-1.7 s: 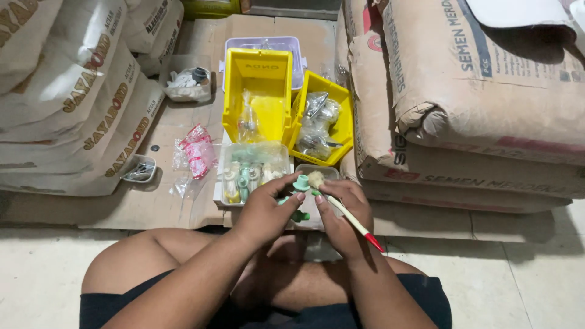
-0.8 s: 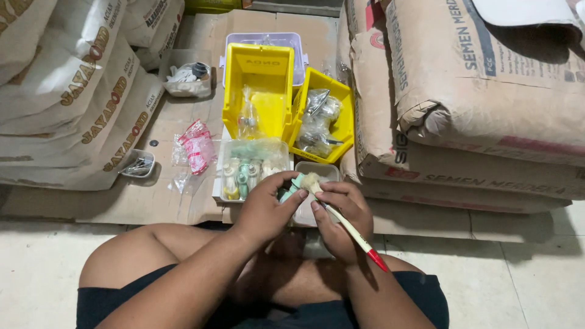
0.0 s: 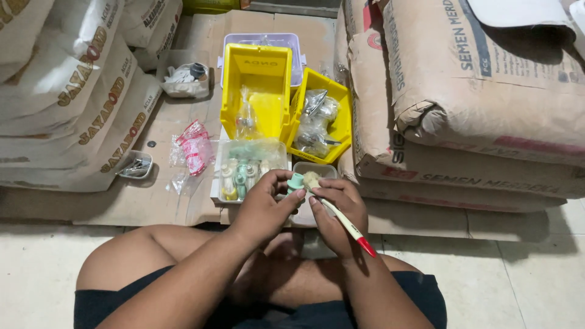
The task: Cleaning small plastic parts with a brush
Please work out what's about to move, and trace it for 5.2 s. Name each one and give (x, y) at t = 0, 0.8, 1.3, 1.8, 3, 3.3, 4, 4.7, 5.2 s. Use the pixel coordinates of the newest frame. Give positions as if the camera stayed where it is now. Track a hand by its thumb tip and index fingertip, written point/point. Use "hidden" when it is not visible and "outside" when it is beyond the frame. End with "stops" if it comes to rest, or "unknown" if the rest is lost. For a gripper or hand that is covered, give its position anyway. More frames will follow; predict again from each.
left hand: (298, 192)/(292, 177) (293, 185)/(291, 176) (293, 182)/(298, 169) (296, 196)/(295, 173) (298, 191)/(292, 173) (293, 188)/(293, 169) (287, 184)/(296, 167) (296, 189)/(297, 172) (297, 191)/(294, 177)

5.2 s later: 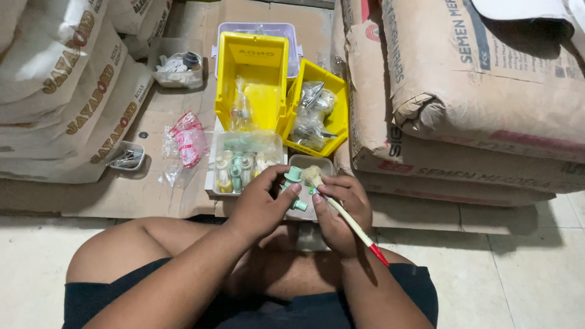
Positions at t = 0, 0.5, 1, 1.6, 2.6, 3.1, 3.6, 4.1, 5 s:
cream paintbrush with red tip: (345, 215) (339, 215) (341, 209) (339, 209) (345, 219) (339, 213) (338, 204) (338, 212) (338, 215)
left hand: (294, 184)/(292, 170) (290, 180)/(295, 163) (286, 175)/(295, 156) (305, 195)/(296, 159) (292, 186)/(289, 166) (289, 184)/(292, 165) (288, 181)/(295, 163) (292, 187)/(285, 173) (287, 179)/(293, 161)

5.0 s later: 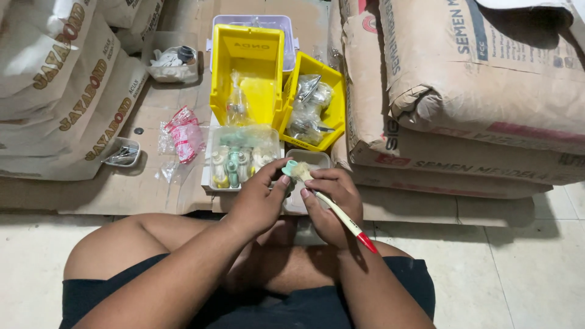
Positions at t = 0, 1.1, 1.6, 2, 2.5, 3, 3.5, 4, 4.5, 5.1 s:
mint green plastic faucet: (284, 179) (288, 181) (285, 185) (285, 191) (282, 183) (272, 181) (259, 160) (260, 154) (267, 151) (277, 145)
cream paintbrush with red tip: (334, 208) (337, 209) (333, 202) (335, 201) (340, 202) (341, 188) (332, 175) (328, 160) (359, 154) (356, 153)
left hand: (283, 173)/(289, 156) (288, 176)/(287, 162) (283, 179)/(287, 165) (287, 187)/(286, 171) (282, 178)/(287, 158) (290, 189)/(282, 151) (268, 159)/(270, 128) (272, 156)/(269, 123) (269, 147)/(269, 120) (278, 141)/(280, 111)
right hand: (304, 187)/(307, 183) (306, 190)/(309, 185) (303, 184)/(306, 181) (303, 185)/(306, 179) (303, 187)/(312, 181) (302, 171)/(310, 167) (288, 159)/(294, 152) (289, 143)/(296, 140) (319, 136)/(327, 132) (317, 133)/(325, 129)

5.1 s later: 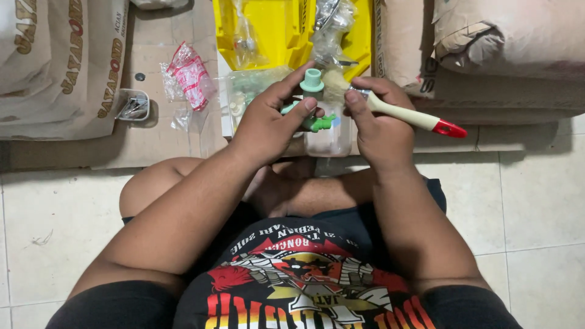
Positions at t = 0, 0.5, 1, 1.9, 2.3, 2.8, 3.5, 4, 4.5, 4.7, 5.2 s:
mint green plastic faucet: (309, 103) (306, 111) (309, 113) (311, 107) (308, 112) (307, 120) (306, 117) (308, 109) (310, 118) (306, 113) (308, 122)
cream paintbrush with red tip: (396, 111) (390, 134) (395, 121) (396, 134) (382, 135) (391, 134) (394, 130) (387, 134) (390, 129) (389, 126) (387, 132)
left hand: (311, 99)/(310, 62) (310, 110)/(308, 66) (315, 126)/(310, 68) (301, 101)/(307, 61) (322, 126)/(309, 70) (318, 129)/(311, 85) (313, 116)/(313, 101) (305, 105)/(315, 86) (305, 111)/(313, 98) (301, 107)/(315, 100) (296, 108)/(310, 102)
right hand: (354, 89)/(361, 81) (339, 111)/(351, 98) (351, 96)/(360, 84) (341, 112)/(353, 100) (331, 118)/(337, 110) (338, 121)/(347, 114) (343, 120)/(348, 110) (333, 133)/(340, 123) (341, 124)/(349, 112) (337, 129)/(346, 116) (332, 131)/(344, 125)

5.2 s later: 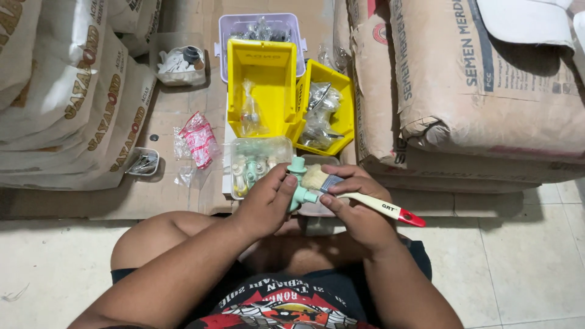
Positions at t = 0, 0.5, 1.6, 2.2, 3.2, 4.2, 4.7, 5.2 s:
mint green plastic faucet: (299, 186) (297, 190) (291, 191) (298, 173) (303, 177) (282, 186) (289, 195) (291, 190)
cream paintbrush with red tip: (364, 198) (361, 205) (344, 238) (359, 212) (350, 228) (344, 236) (349, 225) (356, 211)
left hand: (289, 175)/(301, 170) (290, 179)/(302, 182) (288, 168)/(300, 192) (299, 144)/(314, 156) (306, 161)/(311, 161) (294, 162)/(276, 169) (293, 176)/(303, 169) (284, 178)/(303, 165)
right hand: (319, 196)/(329, 191) (318, 198)/(329, 192) (306, 228)/(313, 227) (318, 194)/(332, 197) (307, 217)/(319, 215) (307, 223)/(314, 220) (310, 212)/(318, 210) (321, 198)/(327, 199)

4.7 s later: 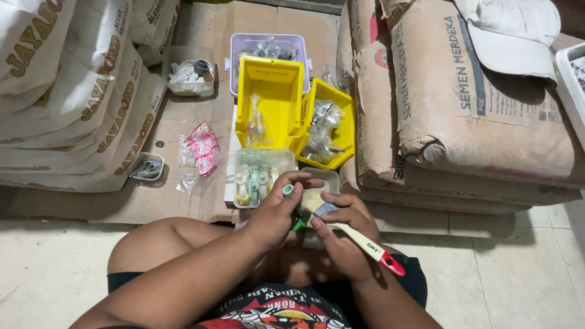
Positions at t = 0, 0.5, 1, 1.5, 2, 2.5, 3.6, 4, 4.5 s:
mint green plastic faucet: (295, 203) (298, 198) (297, 194) (291, 190) (286, 190) (284, 192) (289, 186) stops
cream paintbrush with red tip: (353, 233) (360, 220) (352, 224) (348, 220) (347, 210) (342, 217) (343, 218) (342, 223) (345, 217)
left hand: (301, 184)/(310, 179) (292, 186)/(310, 175) (286, 190)/(304, 179) (282, 188)/(297, 178) (276, 187)/(290, 176) (275, 189)/(288, 182) (284, 187)/(293, 180) stops
right hand: (316, 219)/(324, 218) (326, 207)/(332, 208) (316, 217)/(320, 216) (314, 210)/(320, 211) (315, 201)/(321, 202) (308, 209)/(314, 209) (309, 210)/(314, 210) (304, 217)/(309, 215) (309, 206)/(313, 206)

